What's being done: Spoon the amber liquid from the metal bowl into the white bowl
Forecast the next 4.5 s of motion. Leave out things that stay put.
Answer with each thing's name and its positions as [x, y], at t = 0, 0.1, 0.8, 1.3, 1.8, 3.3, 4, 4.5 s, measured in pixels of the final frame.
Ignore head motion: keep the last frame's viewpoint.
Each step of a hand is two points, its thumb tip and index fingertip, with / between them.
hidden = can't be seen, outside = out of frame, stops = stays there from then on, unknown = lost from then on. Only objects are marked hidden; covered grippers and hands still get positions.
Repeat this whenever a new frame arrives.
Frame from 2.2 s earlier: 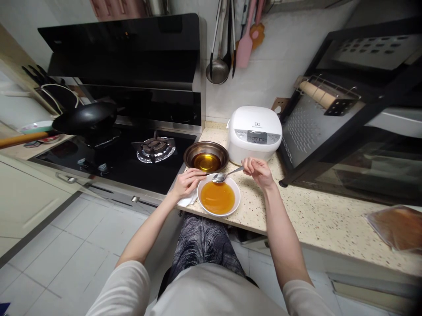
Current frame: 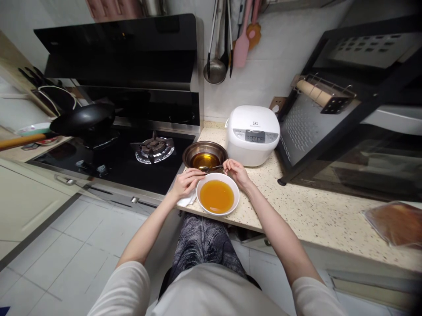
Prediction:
metal spoon: [216, 168] [216, 168] [223, 162] [228, 171] [231, 177] [222, 163] [220, 163] [217, 164]
left hand: [197, 180]/[206, 178] [197, 180]/[206, 178] [197, 180]/[206, 178] [193, 174]/[202, 171] [189, 161]/[194, 159] [191, 158]/[194, 153] [191, 157]/[192, 150] [190, 157]/[192, 150]
right hand: [229, 161]/[231, 170] [230, 160]/[232, 169] [247, 153]/[249, 165] [251, 157]/[254, 169] [252, 161]/[254, 172] [232, 159]/[230, 162] [224, 161]/[223, 160] [223, 163]/[222, 164]

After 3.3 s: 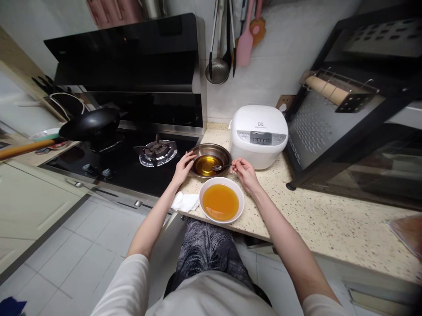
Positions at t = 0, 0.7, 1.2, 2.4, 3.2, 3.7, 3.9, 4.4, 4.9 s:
right hand: [236, 162]/[234, 165] [228, 165]/[226, 164] [226, 167]/[226, 168] [230, 165]/[228, 171] [227, 169]/[226, 169] [229, 165]/[224, 164] [233, 163]/[227, 164] [234, 163]/[231, 168] [234, 163]/[233, 171]

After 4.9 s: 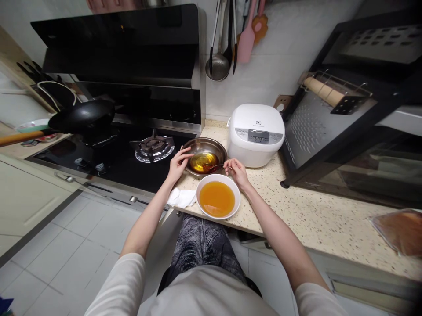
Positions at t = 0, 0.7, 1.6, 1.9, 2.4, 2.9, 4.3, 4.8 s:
metal spoon: [218, 166] [218, 167] [221, 165] [223, 164] [226, 169] [228, 177] [220, 167] [218, 167]
right hand: [232, 160]/[230, 168] [231, 161]/[230, 169] [239, 158]/[239, 168] [246, 155]/[245, 166] [251, 155]/[251, 167] [251, 162]/[252, 174] [233, 159]/[233, 168] [232, 161]/[233, 169]

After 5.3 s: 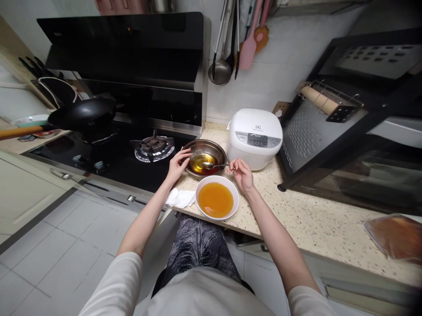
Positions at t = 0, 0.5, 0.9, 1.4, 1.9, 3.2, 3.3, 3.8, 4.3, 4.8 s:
metal spoon: [220, 166] [224, 166] [225, 171] [228, 177] [227, 171] [219, 170] [218, 170] [221, 165] [225, 165] [225, 174]
right hand: [239, 161]/[238, 170] [249, 158]/[249, 169] [250, 160]/[251, 172] [251, 166]/[252, 177] [252, 158]/[252, 170] [231, 163]/[231, 171] [231, 163]/[232, 171] [241, 160]/[240, 169] [251, 158]/[251, 169] [248, 163]/[249, 174]

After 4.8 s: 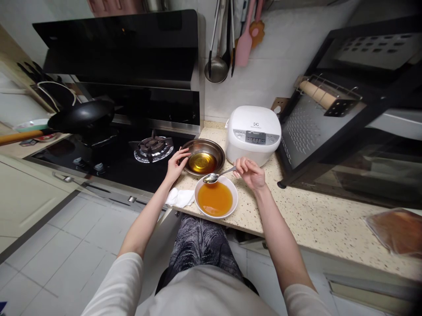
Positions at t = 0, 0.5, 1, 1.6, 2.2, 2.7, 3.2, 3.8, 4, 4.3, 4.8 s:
metal spoon: [224, 173] [226, 175] [224, 166] [218, 167] [215, 169] [218, 164] [222, 166] [225, 173] [225, 176] [226, 175] [223, 165]
right hand: [246, 161]/[248, 172] [249, 165]/[249, 176] [249, 153]/[248, 165] [230, 161]/[230, 169] [227, 162]/[228, 170] [238, 157]/[238, 166] [247, 155]/[248, 166] [247, 159]/[248, 171] [245, 162]/[247, 173] [245, 164]/[247, 174] [244, 155]/[244, 166]

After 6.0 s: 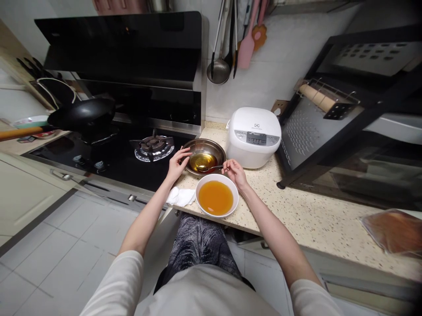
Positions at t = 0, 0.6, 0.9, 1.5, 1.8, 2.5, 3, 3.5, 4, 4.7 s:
metal spoon: [216, 168] [220, 164] [223, 163] [226, 171] [228, 173] [224, 164] [219, 167] [216, 169] [217, 165] [225, 165]
right hand: [229, 161]/[229, 168] [239, 158]/[238, 165] [246, 156]/[245, 164] [249, 157]/[249, 167] [250, 160]/[249, 170] [246, 154]/[244, 164] [232, 160]/[230, 166] [228, 162]/[227, 167] [234, 159]/[233, 166] [251, 154]/[249, 163]

